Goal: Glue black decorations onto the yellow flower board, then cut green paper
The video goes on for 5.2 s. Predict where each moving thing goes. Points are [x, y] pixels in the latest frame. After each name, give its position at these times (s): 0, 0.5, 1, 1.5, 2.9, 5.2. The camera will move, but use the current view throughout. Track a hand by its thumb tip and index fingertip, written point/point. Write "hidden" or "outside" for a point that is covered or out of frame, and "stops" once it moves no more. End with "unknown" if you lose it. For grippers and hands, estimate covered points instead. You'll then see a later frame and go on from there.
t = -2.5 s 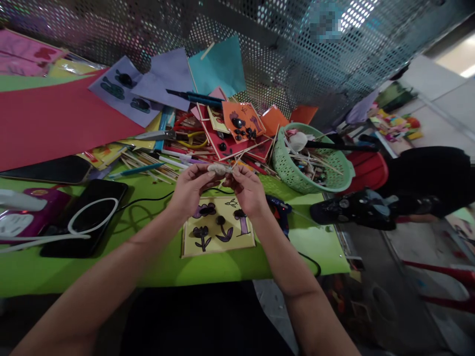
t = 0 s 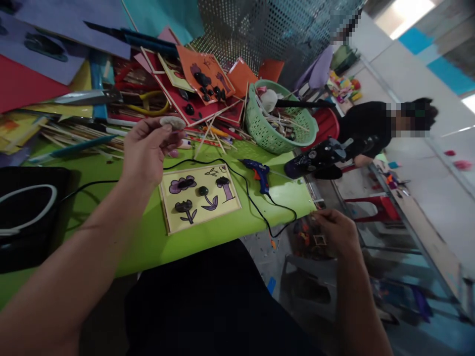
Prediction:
pale grey pebble: [172, 123] [165, 119] [167, 122] [167, 123] [177, 129] [202, 148]
left hand: [178, 124]/[168, 125] [169, 124]/[162, 122] [168, 125]/[164, 124] [168, 126]/[164, 126] [176, 130]/[176, 125] [204, 153]/[202, 143]
right hand: [311, 216]/[314, 215] [317, 210]/[317, 211] [245, 164]/[242, 164] [211, 155]/[208, 154] [161, 232]/[169, 232] [274, 180]/[269, 193]

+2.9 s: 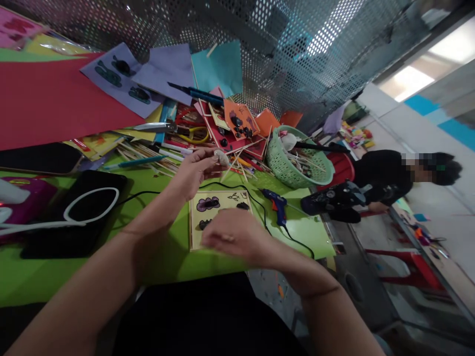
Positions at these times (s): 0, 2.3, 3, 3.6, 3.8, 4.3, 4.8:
pale grey pebble: [222, 157] [237, 174] [250, 201] [250, 217] stops
left hand: [222, 158]/[220, 155] [239, 179]/[237, 171] [255, 205]/[255, 199] [245, 191]/[247, 181] [244, 189]/[245, 180] stops
right hand: [201, 242]/[203, 245] [305, 212]/[297, 223] [253, 204]/[250, 200] [252, 218]/[258, 224] [249, 218]/[255, 222] [253, 219]/[256, 217] [251, 219]/[252, 218]

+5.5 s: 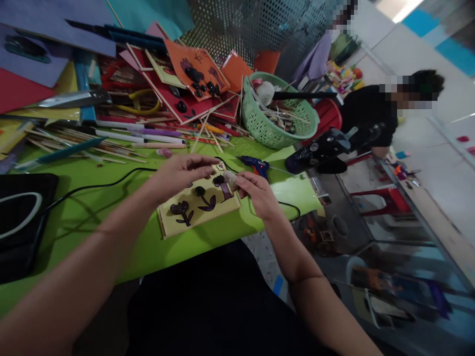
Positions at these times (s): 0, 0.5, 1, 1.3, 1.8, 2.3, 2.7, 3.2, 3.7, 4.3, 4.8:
pale grey pebble: [231, 181] [215, 160] [200, 147] [194, 144] [188, 138] [189, 142] stops
blue hot glue gun: [258, 165] [258, 165] [259, 167] [277, 162] [276, 126] [245, 135] [238, 138] [238, 139] [238, 139] [238, 138] [234, 141]
left hand: [217, 171]/[220, 164] [219, 160]/[217, 162] [207, 150]/[205, 148] [202, 148]/[200, 145] [191, 143]/[194, 138] [192, 146]/[194, 137] [190, 144]/[189, 137] [191, 147]/[193, 139] stops
right hand: [236, 177]/[232, 185] [239, 163]/[233, 177] [260, 179]/[267, 176] [273, 178]/[273, 169] [272, 145]/[249, 148] [248, 145]/[237, 153] [239, 148]/[229, 156] [237, 149]/[230, 158] [237, 149]/[231, 158] [236, 148]/[232, 159] [234, 152]/[230, 161]

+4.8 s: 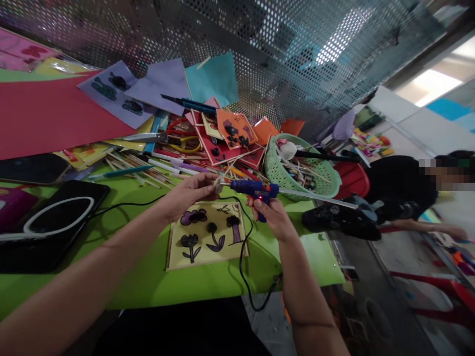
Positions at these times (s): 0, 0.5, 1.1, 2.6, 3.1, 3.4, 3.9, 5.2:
blue hot glue gun: [256, 190] [257, 190] [255, 192] [255, 194] [254, 193] [254, 195] [258, 190] [273, 186]
right hand: [254, 200]/[249, 206] [254, 201]/[249, 206] [251, 203]/[249, 210] [250, 203]/[249, 208] [249, 204]/[249, 208] [249, 205]/[249, 208] [252, 200]/[251, 205] [267, 194]/[259, 200]

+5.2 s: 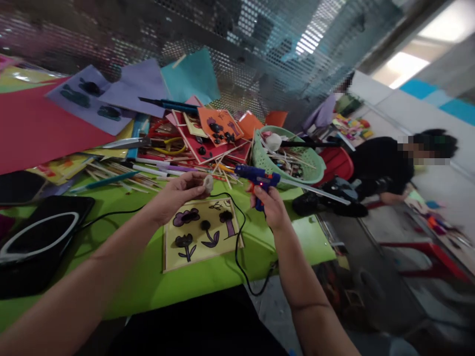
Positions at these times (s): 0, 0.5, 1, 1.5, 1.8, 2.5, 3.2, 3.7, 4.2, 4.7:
pale grey pebble: [209, 183] [224, 205] [228, 228] [228, 240] [228, 249] [228, 233] [229, 232] [228, 234] [229, 230] [232, 229]
blue hot glue gun: [258, 178] [283, 203] [276, 204] stops
left hand: [207, 189]/[208, 178] [221, 202]/[221, 193] [228, 217]/[227, 203] [229, 226]/[231, 214] [232, 231]/[234, 224] [220, 200]/[222, 188] [218, 200]/[218, 187] [218, 198]/[218, 187] [217, 195]/[216, 185] [213, 192]/[212, 183]
right hand: [254, 187]/[248, 193] [275, 199]/[275, 209] [252, 219]/[244, 222] [237, 221]/[229, 216] [236, 233]/[229, 222] [235, 228]/[241, 229] [234, 229]/[240, 228] [244, 228]/[237, 223] [237, 230]/[231, 224] [234, 229]/[231, 222]

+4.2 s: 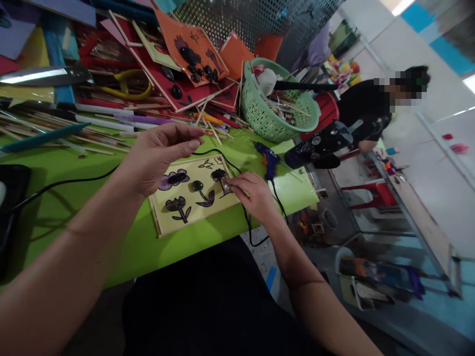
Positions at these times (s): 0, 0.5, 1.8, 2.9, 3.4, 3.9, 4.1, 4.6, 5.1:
pale grey pebble: [225, 185] [228, 184] [235, 174] stops
left hand: [204, 146]/[201, 134] [198, 143]/[195, 131] [181, 159]/[180, 164] [190, 162]/[185, 166] [187, 154]/[182, 159] [186, 154]/[181, 158] [189, 153]/[187, 158] [188, 154]/[188, 160] [178, 126]/[184, 101]
right hand: [231, 187]/[223, 182] [227, 187]/[223, 181] [230, 160]/[227, 161] [237, 167]/[230, 162] [230, 162]/[222, 165] [228, 169]/[223, 166] [226, 172]/[224, 167] [224, 173]/[221, 169] [228, 168]/[226, 169]

